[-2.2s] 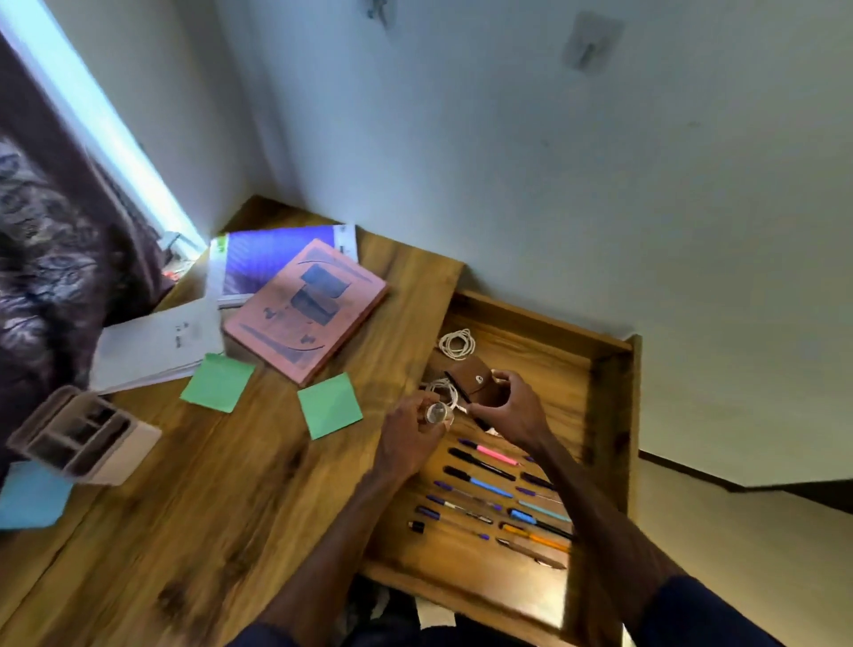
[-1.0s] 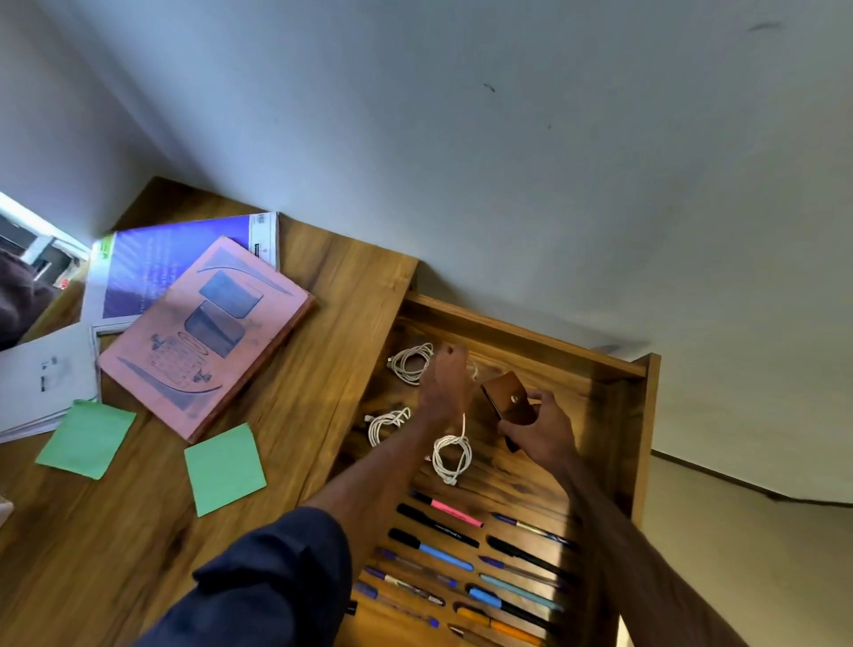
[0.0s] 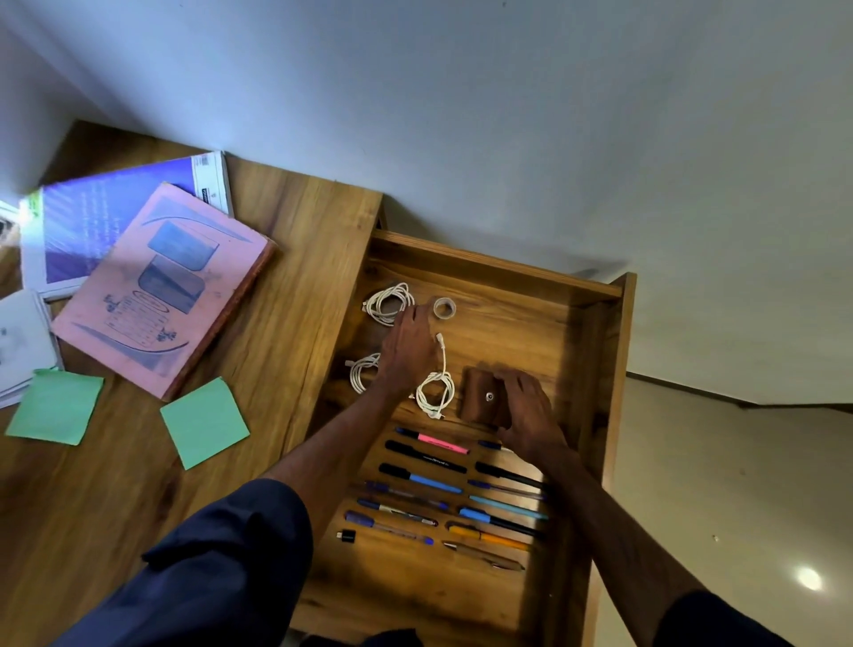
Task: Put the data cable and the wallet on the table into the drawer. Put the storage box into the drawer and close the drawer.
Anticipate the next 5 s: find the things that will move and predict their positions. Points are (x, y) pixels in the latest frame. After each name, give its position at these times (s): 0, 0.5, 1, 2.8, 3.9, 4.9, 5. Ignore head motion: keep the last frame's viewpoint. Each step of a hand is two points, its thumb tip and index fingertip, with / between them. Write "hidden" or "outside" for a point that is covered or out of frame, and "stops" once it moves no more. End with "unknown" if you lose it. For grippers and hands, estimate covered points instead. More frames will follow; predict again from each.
pink compartment storage box: outside outside outside outside (195, 387) (475, 349) (505, 343)
left hand: (435, 337)/(428, 305) (394, 370)/(398, 341) (145, 496)/(148, 472) outside (50, 491)/(18, 471) (453, 397)/(425, 384) (449, 384)/(434, 377)
right hand: (497, 436)/(497, 374) (472, 431)/(489, 369) (264, 462)/(255, 415) outside/(30, 623) (144, 438)/(208, 354) (510, 377)/(513, 386) (535, 364)/(540, 379)

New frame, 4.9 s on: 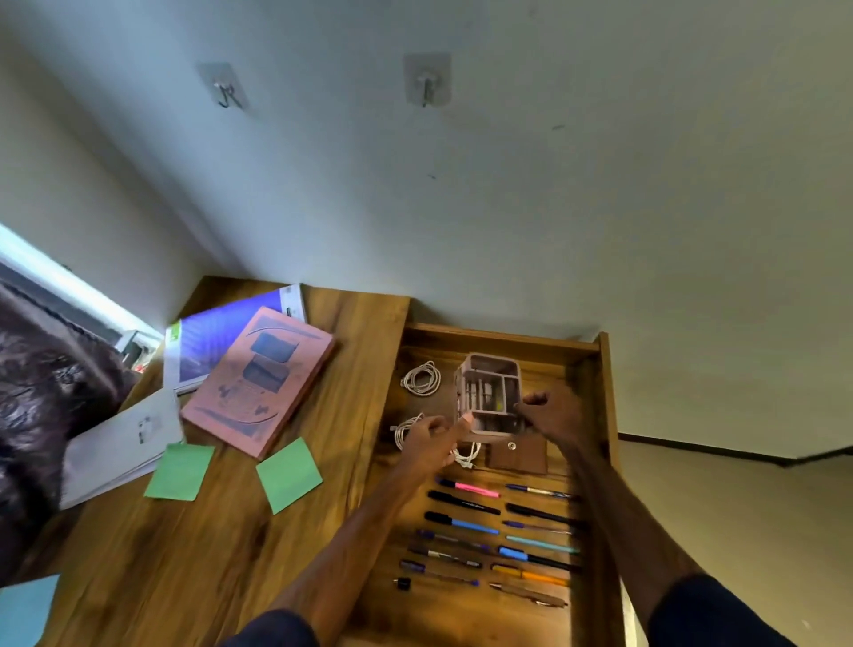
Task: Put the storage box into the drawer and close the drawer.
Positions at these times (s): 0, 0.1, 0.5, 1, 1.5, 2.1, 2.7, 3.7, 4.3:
pink compartment storage box: (488, 396) (510, 391) (536, 386) (542, 382) stops
left hand: (471, 416)/(452, 420) (469, 414)/(458, 415) (463, 419)/(463, 418) (470, 418)/(472, 418) (446, 439)/(452, 440) (368, 511)/(375, 508) outside/(287, 635) outside (384, 624)/(395, 616)
right hand: (514, 407)/(516, 414) (533, 400)/(537, 409) (555, 397)/(560, 403) (563, 389)/(563, 394) (515, 429)/(525, 407) (425, 511)/(419, 508) (299, 633)/(293, 633) outside (421, 615)/(412, 630)

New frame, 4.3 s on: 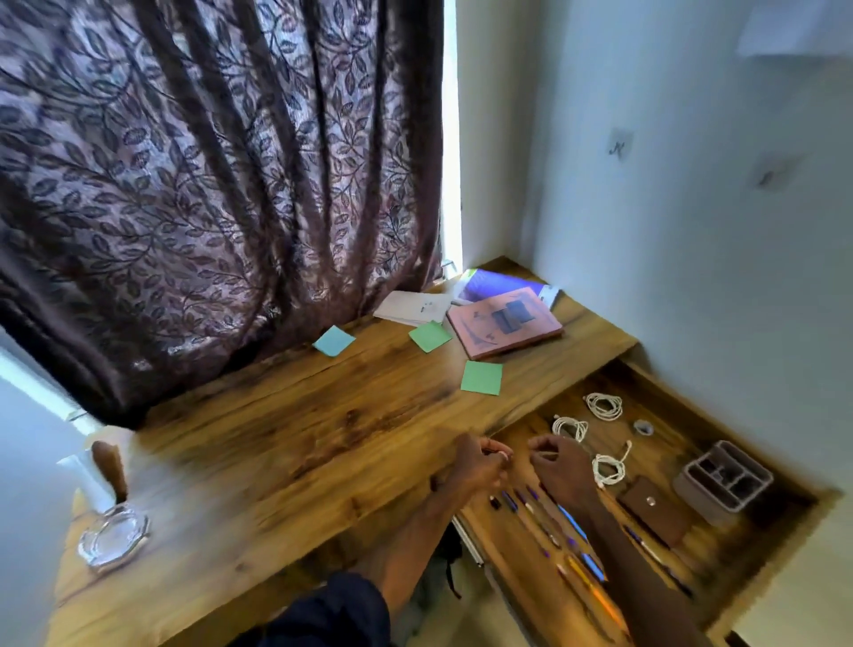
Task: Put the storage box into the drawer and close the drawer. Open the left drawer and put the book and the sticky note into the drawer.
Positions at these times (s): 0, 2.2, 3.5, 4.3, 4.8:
wooden drawer with pens: (626, 514) (544, 444) (532, 427) stops
left hand: (502, 456)/(510, 459) (513, 409)/(515, 439) (520, 430)/(520, 445) (372, 533)/(389, 551) (220, 622)/(262, 602)
right hand: (533, 458)/(526, 453) (586, 376)/(574, 401) (603, 372)/(587, 397) (464, 499)/(457, 516) (376, 520)/(348, 543)

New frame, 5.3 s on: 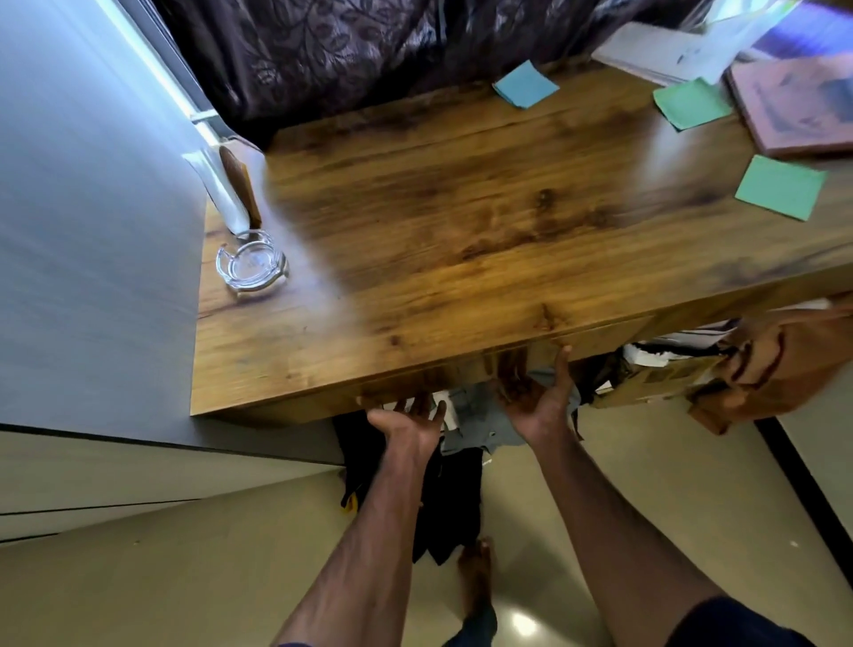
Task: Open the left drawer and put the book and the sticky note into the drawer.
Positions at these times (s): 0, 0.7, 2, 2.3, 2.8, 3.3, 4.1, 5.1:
wide wooden drawer: (446, 378) (460, 415) (478, 569) stops
left hand: (379, 394)/(416, 384) (497, 455)/(487, 432) outside outside outside outside outside outside/(843, 78)
right hand: (562, 346)/(515, 357) (530, 432)/(525, 431) outside outside outside outside outside outside

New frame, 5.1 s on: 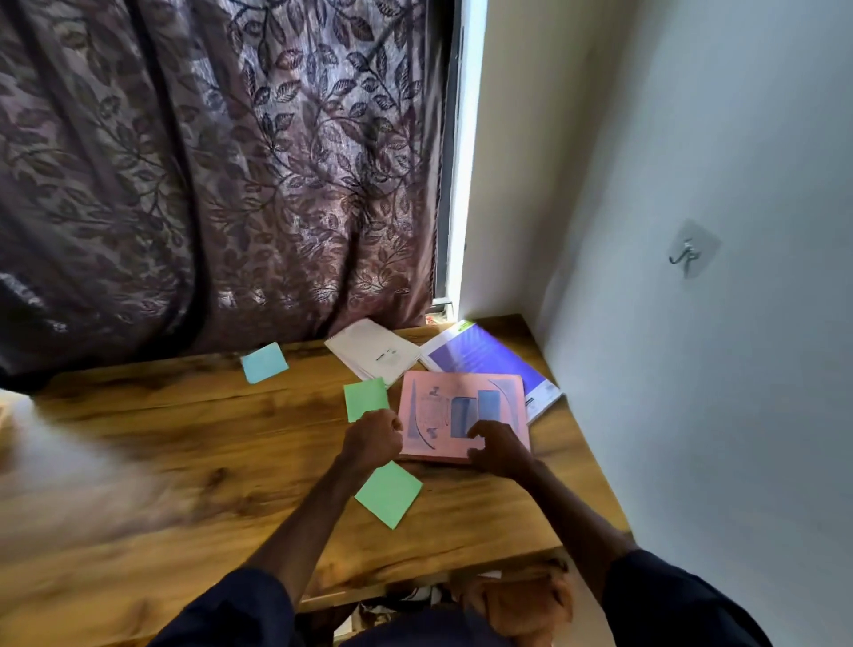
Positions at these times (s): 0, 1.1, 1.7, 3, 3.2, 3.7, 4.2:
pink book: (462, 415) (435, 385) (427, 396) outside outside outside outside
left hand: (399, 433)/(400, 428) (413, 381)/(405, 380) (389, 391)/(391, 381) outside outside outside outside
right hand: (470, 456)/(473, 439) (467, 427)/(467, 425) (473, 438)/(470, 428) outside outside outside outside

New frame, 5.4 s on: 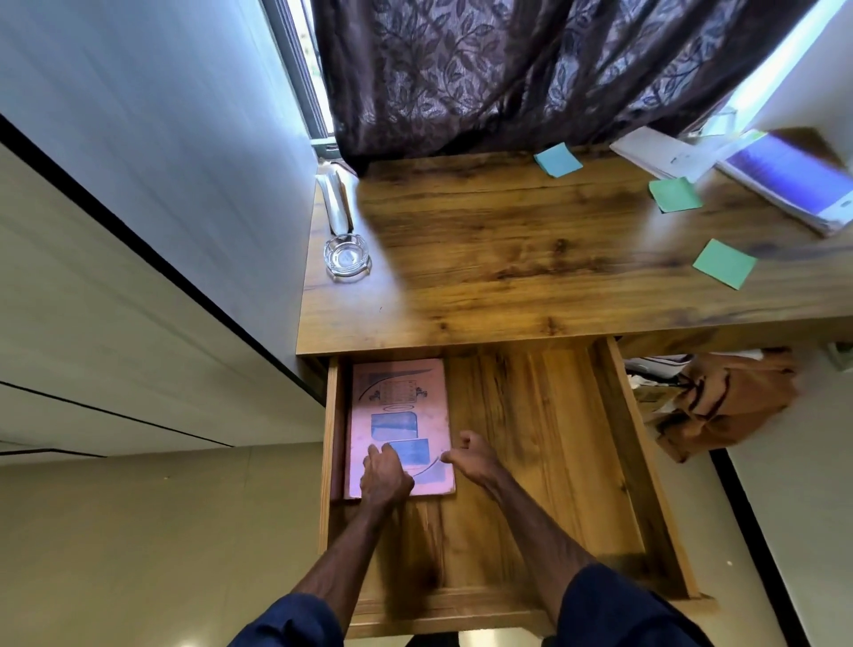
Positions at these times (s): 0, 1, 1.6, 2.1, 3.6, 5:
pink book: (399, 427) (548, 443) hidden hidden hidden hidden
purple and white book: (793, 177) (793, 177) (793, 177) (793, 177) (819, 158) outside
left hand: (400, 473)/(391, 457) outside outside (839, 223)/(818, 217) (844, 139)/(810, 169) outside
right hand: (441, 458)/(456, 443) outside outside outside outside outside

